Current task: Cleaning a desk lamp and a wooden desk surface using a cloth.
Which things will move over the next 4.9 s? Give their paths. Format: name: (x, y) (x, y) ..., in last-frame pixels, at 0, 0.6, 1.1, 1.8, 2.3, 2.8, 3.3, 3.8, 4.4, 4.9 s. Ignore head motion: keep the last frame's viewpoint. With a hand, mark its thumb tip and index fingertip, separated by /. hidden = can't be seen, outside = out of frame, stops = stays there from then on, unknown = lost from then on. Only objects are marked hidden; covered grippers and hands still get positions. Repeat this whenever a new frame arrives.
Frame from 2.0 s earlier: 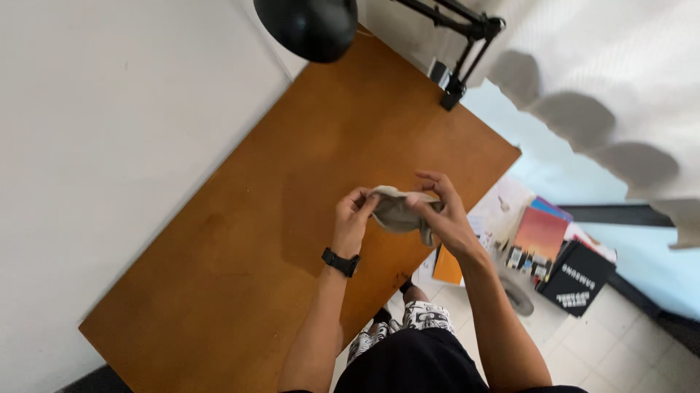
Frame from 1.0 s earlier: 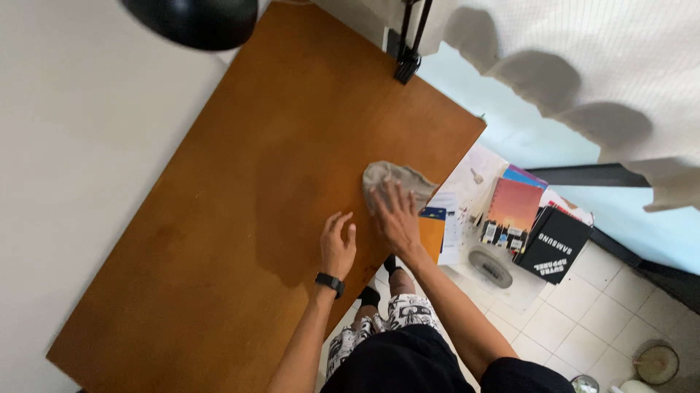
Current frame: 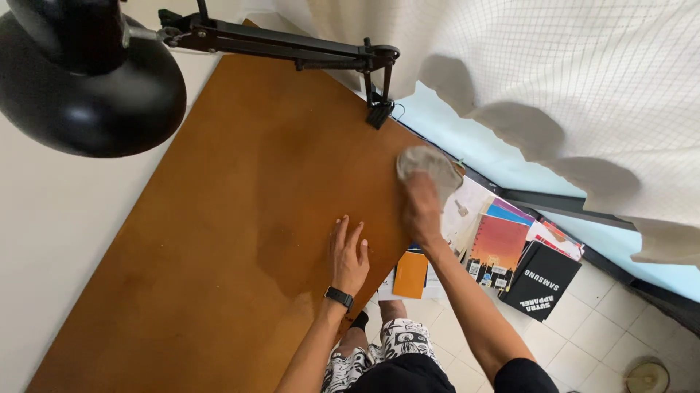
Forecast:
light grey cleaning cloth: (428, 172) (439, 158) (433, 160) (366, 146) (374, 124) (332, 125) (304, 104) (292, 94) (336, 221) (329, 252)
left hand: (364, 242)/(361, 224) (365, 234)/(357, 211) (363, 230)/(355, 209) (351, 206)/(339, 186) (333, 117)/(273, 91) (319, 209)/(300, 188) (298, 227)/(278, 209) (295, 228)/(281, 211) (311, 269)/(308, 254) (323, 306)/(314, 293)
right hand: (413, 193)/(408, 179) (409, 139)/(404, 123) (428, 185)/(419, 169) (377, 172)/(360, 160) (382, 152)/(372, 128) (340, 157)/(330, 135) (300, 135)/(294, 111) (288, 122)/(287, 96) (361, 236)/(343, 213) (357, 262)/(337, 251)

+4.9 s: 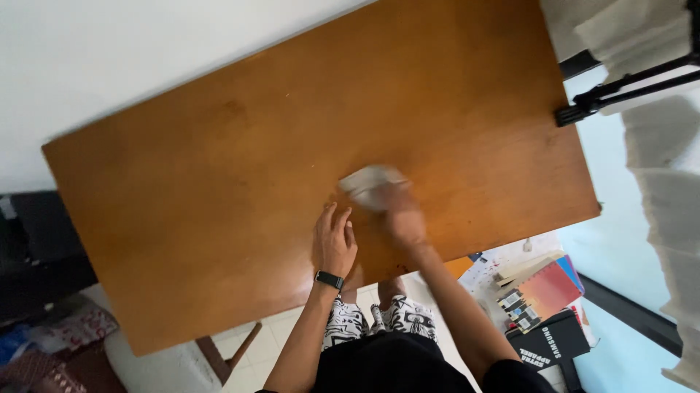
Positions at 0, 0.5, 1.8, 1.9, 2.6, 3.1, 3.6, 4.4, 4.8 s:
light grey cleaning cloth: (373, 186) (333, 245) (369, 246) (367, 242) (295, 210) (297, 176) (352, 112) (346, 55) (340, 46)
left hand: (347, 224)/(346, 209) (319, 254)/(322, 239) (349, 286)/(348, 270) (341, 283)/(339, 269) (271, 249)/(265, 234) (270, 221)/(265, 208) (270, 193)/(264, 180) (310, 85)/(296, 59) (318, 86)/(318, 64)
right hand: (390, 210)/(381, 189) (344, 275)/(327, 253) (377, 261)/(368, 255) (383, 253)/(380, 231) (317, 219)/(314, 205) (298, 211)/(282, 192) (326, 138)/(325, 123) (339, 82)/(338, 69) (323, 85)/(319, 50)

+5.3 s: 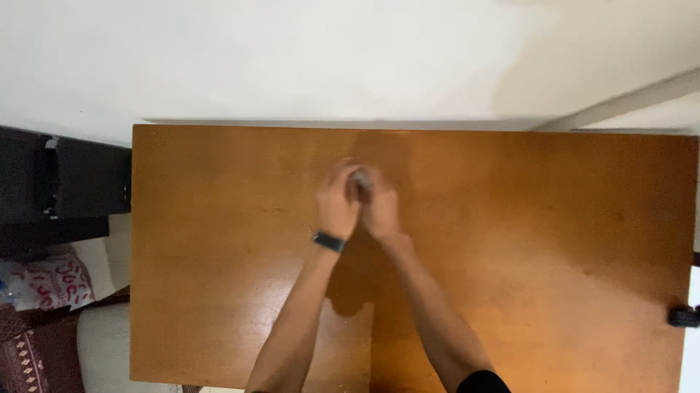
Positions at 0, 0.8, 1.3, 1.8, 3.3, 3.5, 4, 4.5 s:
light grey cleaning cloth: (362, 179) (374, 230) (394, 249) (326, 314) (390, 360) (335, 352) (327, 343) (324, 307)
left hand: (350, 182)/(355, 166) (354, 261)/(359, 251) (370, 285)/(376, 259) (326, 350)/(327, 336) (365, 389)/(369, 374) (320, 392)/(317, 380) (317, 367)/(319, 359) (313, 317)/(314, 311)
right hand: (357, 186)/(358, 166) (379, 257)/(378, 235) (368, 283)/(378, 256) (327, 342)/(333, 316) (371, 375)/(377, 359) (319, 373)/(322, 355) (325, 363)/(331, 346) (310, 344)/(315, 314)

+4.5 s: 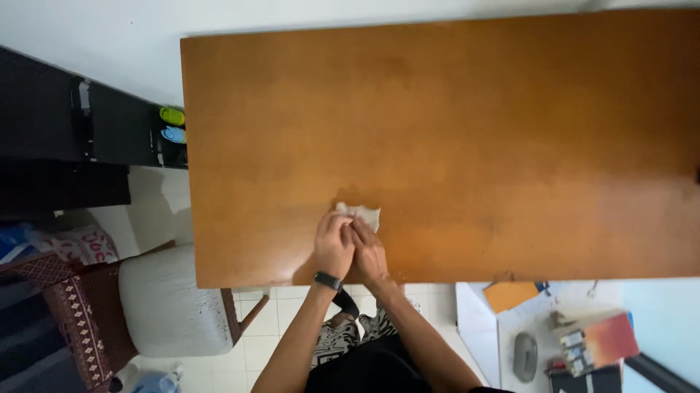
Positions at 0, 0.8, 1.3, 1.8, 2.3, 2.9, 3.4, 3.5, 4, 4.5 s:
light grey cleaning cloth: (359, 217) (410, 154) (405, 95) (319, 51) (393, 115) (404, 160) (316, 109) (293, 97) (320, 59) (216, 48)
left hand: (349, 228)/(349, 221) (393, 181)/(397, 161) (383, 120)/(390, 99) (306, 79)/(307, 61) (376, 147)/(382, 133) (384, 186)/(388, 173) (305, 140)/(306, 127) (284, 127)/(284, 112) (305, 88)/(309, 77) (211, 84)/(206, 62)
right hand: (347, 254)/(352, 222) (406, 182)/(403, 157) (393, 119)/(398, 90) (313, 76)/(311, 50) (390, 138)/(391, 121) (397, 181)/(399, 163) (309, 139)/(307, 110) (288, 127)/(280, 97) (312, 84)/(312, 59) (218, 81)/(205, 53)

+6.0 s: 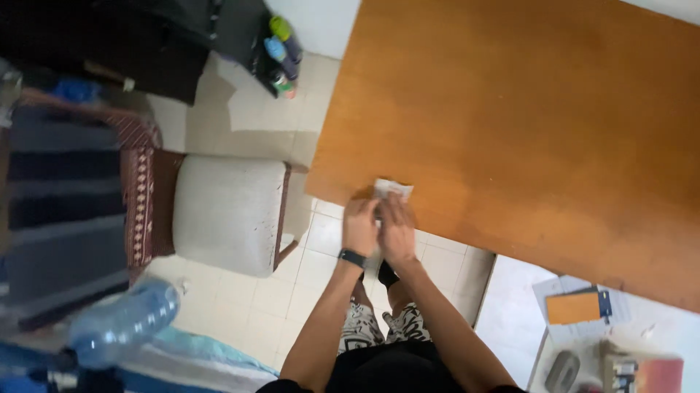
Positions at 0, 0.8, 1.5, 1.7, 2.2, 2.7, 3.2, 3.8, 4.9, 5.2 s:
light grey cleaning cloth: (392, 194) (370, 159) (391, 144) (427, 128) (422, 87) (472, 182) (534, 257) (590, 271) (636, 275) (687, 297)
left hand: (371, 215)/(377, 201) (352, 184)/(359, 166) (368, 171)/(369, 158) (392, 161)/(393, 150) (402, 117)/(396, 104) (467, 204)/(466, 190) (485, 256)/(488, 239) (562, 273)/(556, 256) (606, 282)/(611, 270) (661, 307)/(665, 293)
right hand: (384, 220)/(382, 200) (353, 187)/(361, 166) (369, 168)/(374, 144) (413, 158)/(421, 135) (404, 113)/(400, 98) (447, 203)/(460, 186) (521, 274)/(530, 260) (566, 283)/(583, 267) (610, 279)/(630, 271) (657, 300)/(686, 293)

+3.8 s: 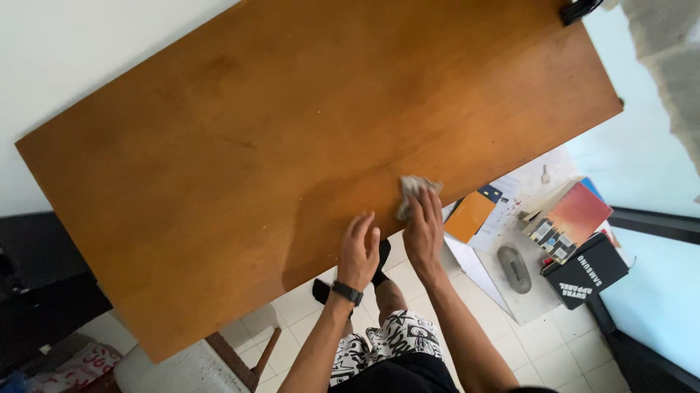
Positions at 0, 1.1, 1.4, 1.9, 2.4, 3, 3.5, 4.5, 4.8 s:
light grey cleaning cloth: (417, 193) (445, 168) (493, 153) (578, 82) (593, 105) (548, 158) (446, 204) (237, 262) (188, 285)
left hand: (376, 228)/(371, 212) (421, 199)/(423, 182) (474, 183)/(474, 166) (566, 118)/(559, 101) (575, 117)/(564, 99) (546, 173)/(546, 152) (445, 217)/(447, 199) (235, 271)/(218, 259) (182, 292)/(168, 283)
right hand: (409, 217)/(407, 196) (430, 189)/(438, 170) (476, 174)/(486, 152) (562, 99)/(582, 73) (566, 120)/(592, 96) (541, 169)/(565, 155) (432, 222)/(437, 215) (238, 275)/(243, 262) (192, 294)/(196, 287)

